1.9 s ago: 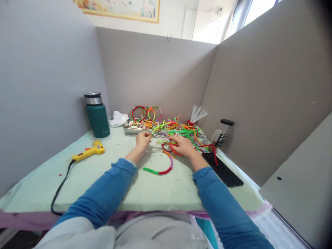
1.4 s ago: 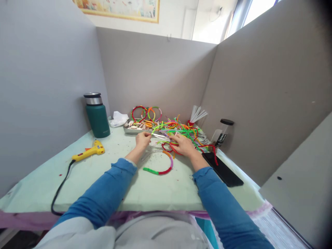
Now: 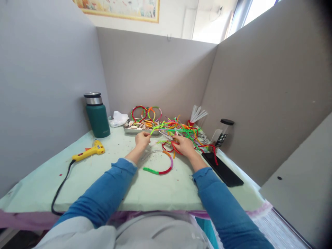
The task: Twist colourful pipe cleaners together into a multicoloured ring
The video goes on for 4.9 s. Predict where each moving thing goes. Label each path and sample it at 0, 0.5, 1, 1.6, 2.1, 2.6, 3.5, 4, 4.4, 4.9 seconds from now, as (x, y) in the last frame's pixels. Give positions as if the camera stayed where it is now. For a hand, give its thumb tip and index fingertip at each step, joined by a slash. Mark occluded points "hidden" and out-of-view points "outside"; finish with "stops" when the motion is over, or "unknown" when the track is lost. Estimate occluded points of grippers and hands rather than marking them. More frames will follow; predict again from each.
lime green pipe cleaner: (158, 127) (171, 132) (179, 127) (176, 130) (171, 134) stops
left hand: (150, 136)/(150, 136) (160, 140)/(158, 140) (161, 146)/(162, 147) (162, 141)/(163, 142) (161, 142)/(162, 142) (158, 140)/(159, 141) (161, 141)/(161, 142) (161, 141)/(163, 142) (161, 140)/(161, 142) (164, 144)/(163, 146)
right hand: (173, 143)/(173, 137) (173, 137)/(171, 139) (173, 134)/(170, 136) (173, 134)/(171, 135) (174, 133)/(171, 132) (177, 132)/(176, 133) (175, 133)/(175, 133) (166, 137)/(167, 142) (164, 141)/(163, 143) (167, 138)/(167, 139)

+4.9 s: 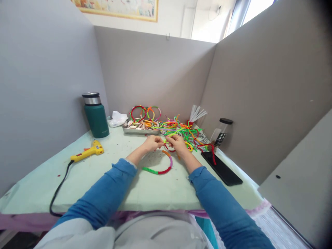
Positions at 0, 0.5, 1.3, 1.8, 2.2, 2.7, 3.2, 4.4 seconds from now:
lime green pipe cleaner: (171, 136) (168, 136) (165, 139) (166, 138) (143, 135) (166, 125) (172, 125) (164, 126)
left hand: (163, 144)/(163, 146) (162, 142)/(162, 143) (162, 142)/(162, 140) (162, 140)/(163, 141) (160, 139)/(161, 140) (157, 135)/(158, 132) (159, 148)/(160, 149) (163, 147)/(162, 148)

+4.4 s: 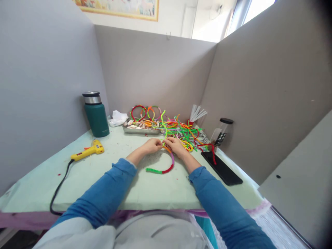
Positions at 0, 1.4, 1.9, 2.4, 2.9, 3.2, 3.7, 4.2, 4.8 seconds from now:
lime green pipe cleaner: (164, 125) (147, 132) (143, 141) (137, 147) (135, 149) (135, 151) (159, 150) (156, 153) (154, 158)
partly wrapped multicoloured hoop: (169, 169) (177, 167) (172, 166) stops
left hand: (163, 147)/(162, 148) (168, 139)/(170, 140) (162, 143)/(161, 145) (162, 145)/(161, 146) (161, 146)/(160, 148) (160, 147)/(161, 147) (162, 145)/(162, 143) (161, 144)/(162, 145) (165, 141)/(160, 144)

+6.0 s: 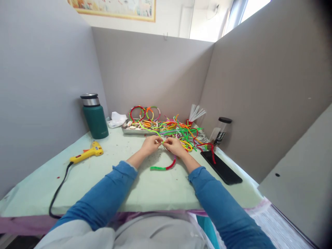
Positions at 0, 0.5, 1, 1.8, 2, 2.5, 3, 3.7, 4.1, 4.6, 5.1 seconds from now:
lime green pipe cleaner: (149, 131) (150, 132) (143, 138) (156, 152) (156, 151) (157, 153) (158, 153) (156, 153) (153, 158) (154, 147) (149, 139)
left hand: (161, 143)/(162, 142) (161, 143)/(164, 143) (162, 141)/(164, 142) (163, 149)/(160, 152) (162, 147)/(160, 151) (162, 145)/(162, 147) (162, 150)/(163, 151) (165, 150)/(162, 149) (165, 143)/(160, 145) (164, 136)/(160, 142) (166, 151)/(167, 140)

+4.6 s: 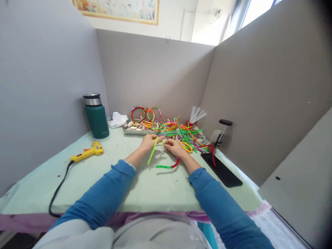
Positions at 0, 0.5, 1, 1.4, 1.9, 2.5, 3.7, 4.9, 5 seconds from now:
lime green pipe cleaner: (154, 148) (149, 140) (145, 143) (142, 136) (150, 137) (152, 136) (156, 134) (160, 145) (160, 145)
left hand: (164, 137)/(160, 143) (165, 152)/(167, 141) (164, 148)/(161, 145) (163, 143)/(161, 147) (163, 142)/(157, 147) (163, 142)/(159, 146) (160, 143)/(163, 141) (162, 143)/(162, 146) (162, 143)/(161, 147)

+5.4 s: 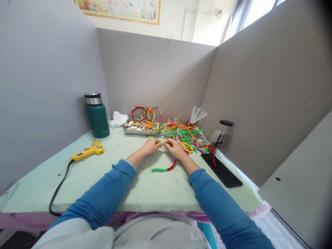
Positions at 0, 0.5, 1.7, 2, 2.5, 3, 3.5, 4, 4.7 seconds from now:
lime green pipe cleaner: (153, 138) (157, 153) (150, 158) (150, 158) (151, 158) (153, 148) (147, 138) stops
left hand: (163, 144)/(161, 148) (164, 144)/(161, 149) (160, 145)/(161, 144) (160, 145)/(161, 146) (163, 145)/(159, 149) (161, 137)/(160, 148) (164, 146)/(160, 150) stops

